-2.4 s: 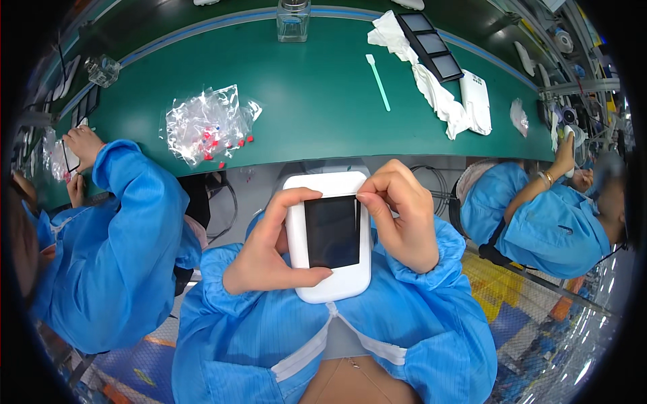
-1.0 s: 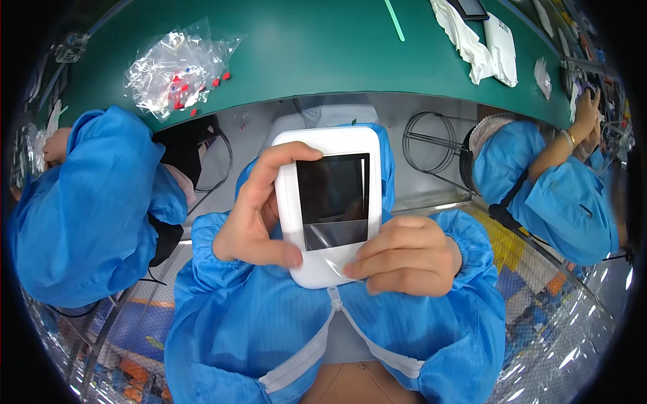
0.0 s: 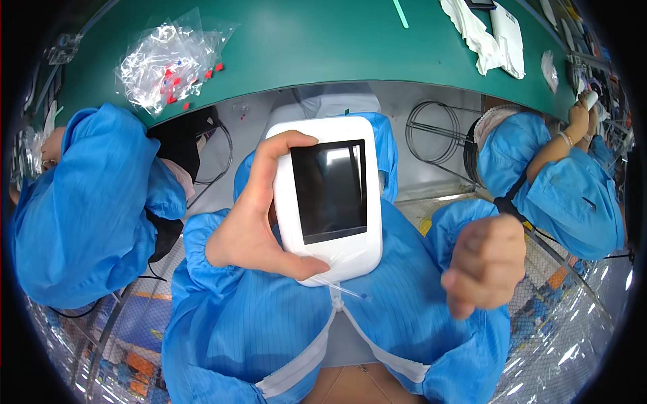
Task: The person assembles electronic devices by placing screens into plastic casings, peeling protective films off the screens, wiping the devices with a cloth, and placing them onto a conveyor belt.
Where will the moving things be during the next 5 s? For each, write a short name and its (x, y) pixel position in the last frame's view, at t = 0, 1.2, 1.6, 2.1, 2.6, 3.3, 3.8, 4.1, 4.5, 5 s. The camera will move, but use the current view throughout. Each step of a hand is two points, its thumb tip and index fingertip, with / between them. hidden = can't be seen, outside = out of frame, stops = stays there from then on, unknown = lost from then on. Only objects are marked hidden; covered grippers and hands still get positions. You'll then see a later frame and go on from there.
white handheld device with screen: (326, 199) (330, 195) (331, 200) (328, 198) (331, 199) (331, 199) (310, 207) (315, 194) (326, 180) (341, 168)
left hand: (321, 269)/(316, 140) (323, 276)/(316, 147) (324, 277)/(291, 125) (330, 277)/(268, 115) (330, 276)/(262, 115) (332, 277)/(277, 115) (325, 274)/(280, 116) (323, 268)/(278, 114) (327, 229)/(287, 104) (285, 134)/(290, 106)
right hand: (434, 293)/(432, 268) (387, 159)/(374, 145) (384, 161)/(372, 150) (388, 162)/(373, 148) (391, 165)/(375, 152) (388, 172)/(375, 149) (344, 171)/(314, 153) (352, 148)/(322, 125) (373, 229)/(343, 186) (348, 210)/(334, 162)

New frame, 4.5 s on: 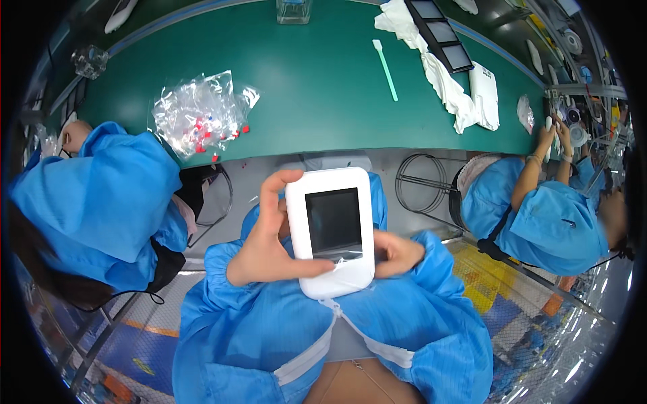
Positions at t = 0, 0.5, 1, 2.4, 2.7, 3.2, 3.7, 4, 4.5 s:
white handheld device with screen: (331, 231) (331, 222) (327, 215) outside stops
white handheld device with screen: (484, 96) (484, 96) (484, 96) (482, 88) (481, 86) (524, 93) (506, 97) (405, 148) (283, 156)
white wiping cloth: (450, 94) (450, 94) (450, 94) (450, 94) (450, 94) (474, 110) (439, 129) (456, 123) (456, 123)
clear protective film with red tab: hidden hidden hidden hidden hidden (512, 87) (499, 88) (397, 144) hidden
left hand: (328, 269)/(300, 170) (299, 195)/(302, 172) (295, 145)/(283, 117) outside (373, 322)/(431, 293) (372, 226)/(384, 203) (406, 203)/(417, 172) (331, 142)/(392, 121) (227, 161)/(301, 122)
right hand: (365, 271)/(339, 236) (344, 255)/(333, 216) (340, 240)/(329, 209) (460, 107)/(494, 93) (462, 98)/(490, 94) (513, 95)/(506, 83) (525, 98)/(487, 62) (416, 133)/(418, 109) (345, 112)/(351, 106)

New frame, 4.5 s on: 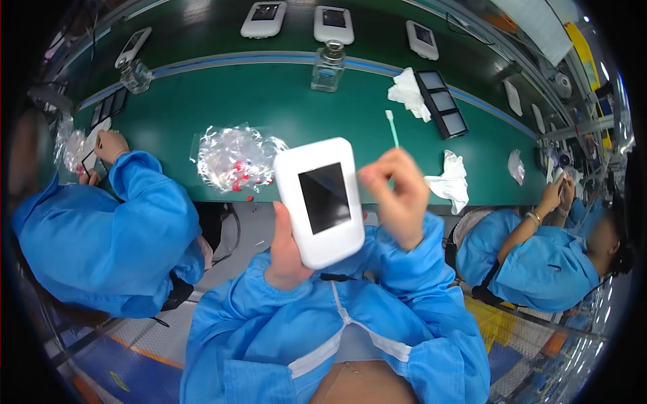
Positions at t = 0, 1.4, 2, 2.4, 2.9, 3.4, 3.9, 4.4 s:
white handheld device with screen: (319, 202) (320, 207) (287, 204) (271, 202) (278, 207) (292, 204) (297, 213) (290, 218)
white wiping cloth: (450, 182) (443, 164) (401, 136) (336, 81) (344, 87) (297, 240) (384, 251) (384, 222)
left hand: (271, 199)/(330, 177) (265, 192)/(324, 174) (242, 193)/(299, 169) (226, 195)/(284, 169) (231, 195)/(291, 169) (231, 204)/(289, 172) (229, 210)/(307, 173) (224, 213)/(303, 174)
right hand: (366, 173)/(372, 169) (441, 180)/(446, 174) (403, 85)/(401, 92) (351, 46)/(343, 41) (364, 55)/(356, 45) (342, 261)/(313, 227) (413, 222)/(406, 187) (400, 208)/(398, 182)

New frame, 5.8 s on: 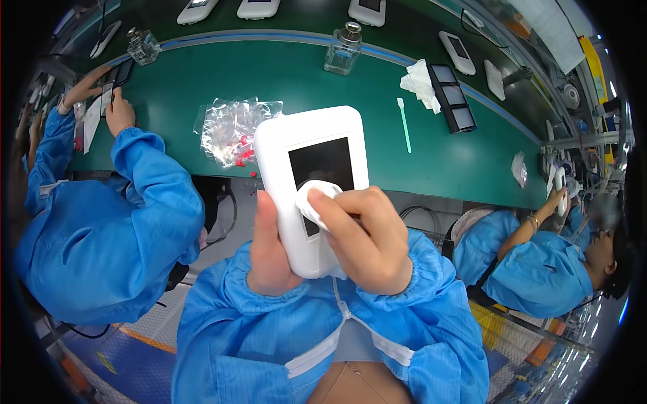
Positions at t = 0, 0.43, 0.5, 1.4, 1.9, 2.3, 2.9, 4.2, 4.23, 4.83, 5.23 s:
white handheld device with screen: (314, 189) (304, 187) (304, 185) (321, 182) (314, 188) (324, 193) (337, 188) (362, 154) (362, 151) (351, 150) (349, 149)
white wiping cloth: (317, 201) (316, 230) (316, 228) (333, 221) (355, 218) (414, 234) (448, 213) (442, 164) stops
strip of three black-framed screen covers: (453, 97) (453, 97) (453, 97) (453, 97) (453, 97) (453, 97) (453, 97) (453, 97) (453, 97) (445, 90) (439, 98)
left hand: (237, 195)/(307, 168) (239, 190)/(300, 158) (240, 190)/(304, 158) (251, 185)/(317, 152) (249, 186)/(307, 163) (261, 170)/(340, 153) (272, 165)/(346, 149) (331, 131)/(359, 140) (336, 128)/(359, 139) (330, 130)/(333, 140) (330, 131)/(322, 140)
right hand: (332, 233)/(320, 194) (327, 261)/(309, 218) (327, 258)/(310, 217) (341, 253)/(322, 209) (368, 249)/(358, 208) (426, 230)/(418, 207) (461, 193)/(456, 180) (440, 121)/(446, 111) (441, 109)/(448, 99) (437, 99)/(454, 88) (447, 87)/(454, 85)

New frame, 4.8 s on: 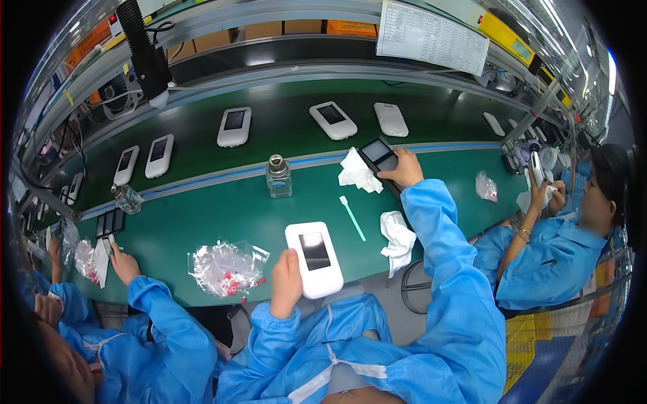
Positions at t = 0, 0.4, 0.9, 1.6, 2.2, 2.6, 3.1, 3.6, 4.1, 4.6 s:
strip of three black-framed screen covers: (384, 162) (386, 167) (381, 167) (423, 149) (411, 266) (413, 288) (404, 295) (388, 292) (366, 279) (385, 291)
strip of three black-framed screen covers: hidden hidden hidden hidden hidden hidden hidden (403, 289) (419, 184) (385, 166)
left hand: (290, 250)/(298, 254) (290, 252)/(288, 258) (301, 263)/(286, 253) (357, 280)/(352, 265) (366, 256)/(370, 241) (370, 285)/(374, 280) (370, 303)/(369, 297) (380, 296)/(373, 292) (347, 281)/(347, 283) (340, 284)/(343, 287)
right hand: (381, 172)/(393, 152) (389, 152)/(395, 146) (388, 148)/(389, 148) (417, 129)/(413, 132) (422, 237)/(416, 230) (429, 266)/(419, 263) (426, 275)/(421, 277) (428, 267)/(427, 263) (436, 162)/(428, 166) (399, 147)/(400, 146)

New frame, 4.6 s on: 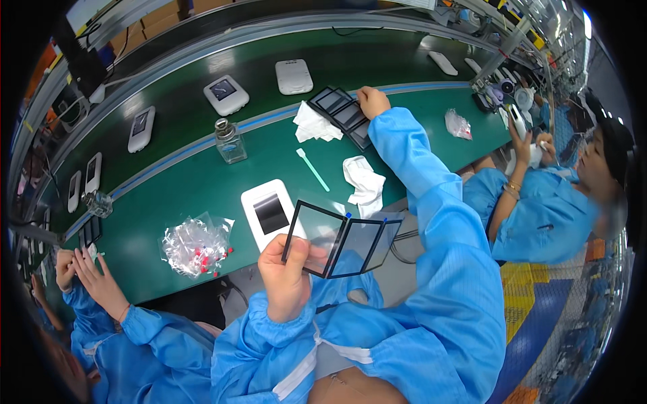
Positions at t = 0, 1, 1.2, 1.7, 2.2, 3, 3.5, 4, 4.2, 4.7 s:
strip of three black-framed screen covers: (346, 242) (362, 252) (373, 267) (373, 270) (354, 287) (354, 292) (344, 306) (169, 225) stops
left hand: (299, 241)/(305, 244) (323, 250)/(318, 233) (337, 268)/(343, 252) (338, 257)/(351, 262) (341, 254)/(356, 257) (350, 286)/(356, 287) (337, 311)/(325, 300) (150, 242)/(172, 251) (218, 282)/(235, 278) (243, 278)/(258, 276)
right hand: (359, 93)/(360, 92) (400, 238)/(398, 225) (405, 241)/(401, 226) (391, 240)/(391, 213) (360, 274)/(360, 251) (289, 263)/(263, 241) (256, 240)/(233, 222) (292, 237)/(286, 270) (280, 279)/(277, 291) (301, 264)/(296, 277)

